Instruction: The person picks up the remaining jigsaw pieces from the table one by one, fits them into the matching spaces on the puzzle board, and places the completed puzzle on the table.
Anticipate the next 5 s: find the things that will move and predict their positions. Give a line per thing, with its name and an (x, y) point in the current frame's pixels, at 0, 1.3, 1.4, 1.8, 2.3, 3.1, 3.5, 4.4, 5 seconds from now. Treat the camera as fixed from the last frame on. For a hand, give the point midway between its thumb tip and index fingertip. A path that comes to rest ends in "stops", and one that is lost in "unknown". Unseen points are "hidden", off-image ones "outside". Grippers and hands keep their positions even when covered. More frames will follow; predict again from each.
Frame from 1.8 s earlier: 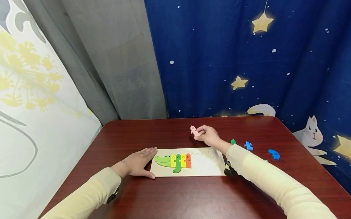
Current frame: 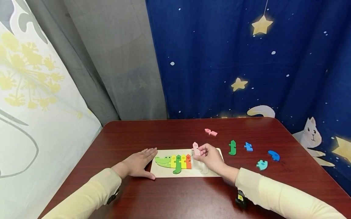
light pink puzzle piece: (196, 149) (195, 159) (195, 158) (195, 160) stops
right hand: (193, 155) (192, 164) (192, 164) (191, 165) stops

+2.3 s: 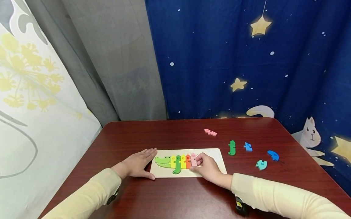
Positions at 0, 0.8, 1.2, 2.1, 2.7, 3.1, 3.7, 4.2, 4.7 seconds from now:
right hand: (190, 166) (190, 167) (190, 167) (190, 168) (190, 168) (191, 164) (193, 156) (198, 143) (205, 135)

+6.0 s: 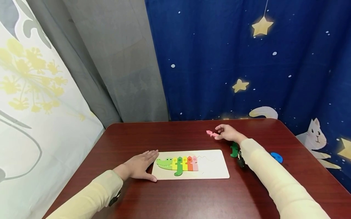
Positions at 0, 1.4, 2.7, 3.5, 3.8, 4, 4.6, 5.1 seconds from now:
darker pink puzzle piece: (213, 134) (213, 134) (213, 134) (213, 130) (212, 128) (212, 127) (212, 125) (213, 129)

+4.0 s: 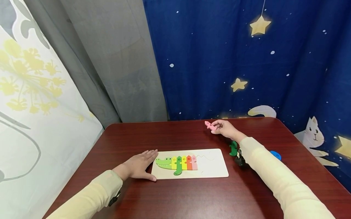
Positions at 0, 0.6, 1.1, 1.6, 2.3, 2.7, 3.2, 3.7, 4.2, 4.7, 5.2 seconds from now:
darker pink puzzle piece: (211, 126) (211, 124) (212, 129) (212, 133) (210, 142) (207, 147) (205, 151) (202, 155) (200, 158) (199, 160) (198, 161)
right hand: (209, 129) (210, 128) (210, 132) (209, 137) (208, 146) (205, 151) (202, 156) (199, 161) (196, 164) (195, 165) (195, 167)

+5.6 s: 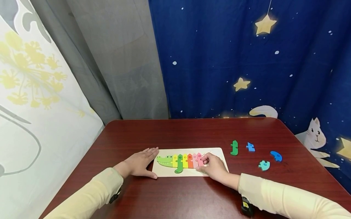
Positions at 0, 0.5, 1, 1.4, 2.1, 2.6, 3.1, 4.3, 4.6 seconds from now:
right hand: (196, 166) (197, 167) (197, 167) (198, 167) (198, 167) (199, 165) (201, 158) (222, 144) (228, 143)

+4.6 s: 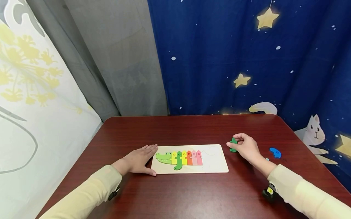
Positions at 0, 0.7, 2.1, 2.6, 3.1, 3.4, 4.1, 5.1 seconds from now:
right hand: (228, 140) (231, 147) (231, 149) (231, 150) (231, 149) (231, 149) (233, 147) (226, 147)

